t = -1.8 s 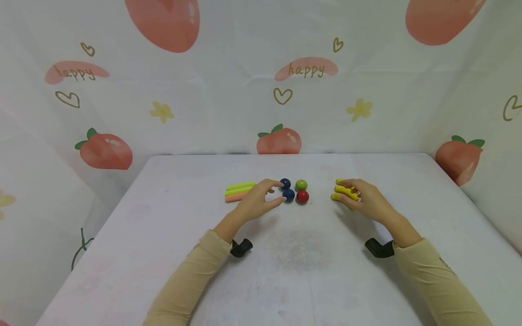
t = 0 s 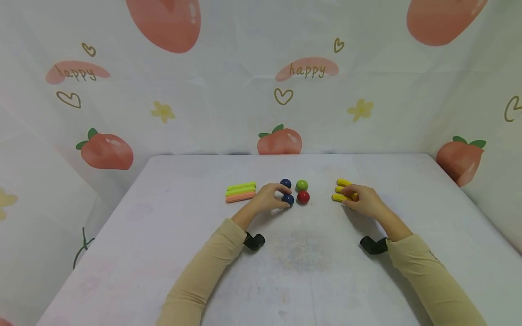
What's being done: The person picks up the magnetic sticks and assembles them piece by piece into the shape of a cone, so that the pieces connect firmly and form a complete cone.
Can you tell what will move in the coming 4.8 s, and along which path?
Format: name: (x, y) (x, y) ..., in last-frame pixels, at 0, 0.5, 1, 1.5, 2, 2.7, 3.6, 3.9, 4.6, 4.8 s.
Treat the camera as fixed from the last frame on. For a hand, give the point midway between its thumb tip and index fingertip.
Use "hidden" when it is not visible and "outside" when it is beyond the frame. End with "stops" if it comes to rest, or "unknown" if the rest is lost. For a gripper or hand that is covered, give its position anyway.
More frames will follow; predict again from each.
dark blue magnetic ball: (288, 200) (286, 209) (284, 216) (287, 219) (288, 223) (290, 224) (292, 219) (295, 220) (305, 224) (306, 225)
curved yellow magnetic stick: (343, 198) (341, 201) (331, 209) (316, 216) (310, 221) (308, 222) (305, 237) (298, 241) (291, 239) (292, 237)
left hand: (288, 200) (286, 210) (283, 217) (285, 221) (287, 224) (289, 224) (289, 219) (292, 221) (288, 228) (283, 235)
right hand: (342, 198) (340, 203) (329, 210) (314, 218) (307, 223) (304, 224) (300, 229) (297, 225) (302, 227) (303, 227)

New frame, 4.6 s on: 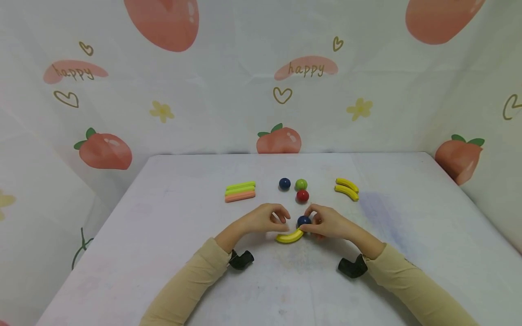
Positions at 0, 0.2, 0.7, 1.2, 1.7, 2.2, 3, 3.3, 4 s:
curved yellow magnetic stick: (347, 190) (347, 190) (347, 190) (347, 191) (347, 191) (346, 191) (343, 196) (340, 199) (328, 208)
left hand: (287, 227) (282, 234) (279, 239) (277, 238) (278, 237) (278, 237) (277, 237) (278, 238) (280, 241)
right hand: (301, 226) (302, 226) (307, 228) (328, 203) (344, 188) (343, 190) (339, 196) (337, 199) (326, 207)

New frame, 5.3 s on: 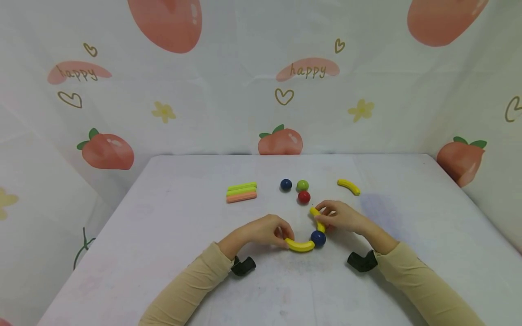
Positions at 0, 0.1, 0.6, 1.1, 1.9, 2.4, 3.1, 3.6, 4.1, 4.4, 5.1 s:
dark blue magnetic ball: (318, 238) (319, 237) (320, 233) (321, 230) (323, 224) stops
curved yellow magnetic stick: (300, 247) (302, 247) (307, 248) (315, 247) (323, 245) stops
curved yellow magnetic stick: (320, 220) (319, 218) (314, 215) (312, 215) (309, 213) stops
red magnetic ball: (303, 197) (303, 197) (303, 197) (303, 197) (303, 197) (304, 197) (301, 198) (292, 202) (287, 213) (286, 215) (289, 216)
left hand: (288, 246) (290, 248) (296, 252) (303, 254) (297, 202) (304, 198) (302, 200) (292, 204) (285, 214) (284, 217) (288, 218)

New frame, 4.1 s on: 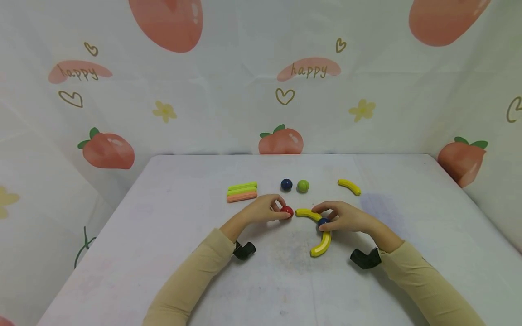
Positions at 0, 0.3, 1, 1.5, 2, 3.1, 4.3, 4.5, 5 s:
dark blue magnetic ball: (323, 225) (323, 224) (322, 225) (321, 227) (321, 234) (289, 242) (285, 239) (282, 239) (280, 238)
curved yellow magnetic stick: (324, 246) (324, 246) (325, 248) (321, 249) (310, 253) (272, 236) (276, 226) (276, 224) (277, 221)
curved yellow magnetic stick: (309, 214) (308, 214) (308, 215) (308, 216) (309, 217) (307, 235) (306, 240) (302, 243) (301, 245)
red magnetic ball: (287, 213) (286, 215) (290, 216) (290, 215) (292, 212) (308, 215) (316, 223) (314, 227) (315, 232)
left hand: (285, 213) (285, 217) (289, 218) (288, 216) (291, 212) (300, 212) (275, 220) (277, 220) (280, 216)

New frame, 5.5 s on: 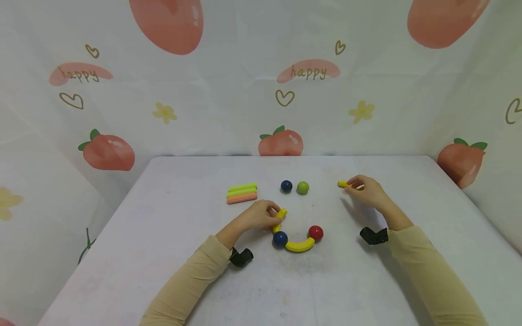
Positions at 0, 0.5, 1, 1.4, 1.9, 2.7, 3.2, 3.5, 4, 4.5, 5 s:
curved yellow magnetic stick: (350, 186) (350, 187) (349, 188) (348, 190) (346, 195) (336, 201) (331, 207) (329, 210) (327, 213) (324, 215) (323, 215)
right hand: (346, 188) (349, 184) (346, 188) (347, 191) (342, 195) (331, 201) (328, 206) (326, 209) (324, 211) (321, 214) (318, 214)

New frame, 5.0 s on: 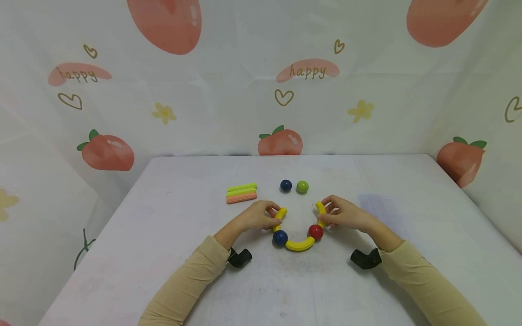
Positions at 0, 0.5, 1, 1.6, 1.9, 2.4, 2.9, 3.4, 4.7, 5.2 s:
dark blue magnetic ball: (280, 238) (281, 240) (286, 243) (302, 249) (307, 250) (311, 252) stops
curved yellow magnetic stick: (277, 220) (276, 221) (278, 226) (286, 237) (289, 241) (293, 243) stops
curved yellow magnetic stick: (301, 246) (302, 247) (308, 245) (321, 240) (325, 239) stops
red magnetic ball: (316, 232) (315, 231) (316, 228) (319, 221) stops
curved yellow magnetic stick: (322, 215) (317, 213) (315, 209) (308, 207) stops
left hand: (279, 218) (280, 217) (281, 218) (282, 227) (283, 230) (284, 234) (285, 237) (281, 212) (286, 188) (284, 192)

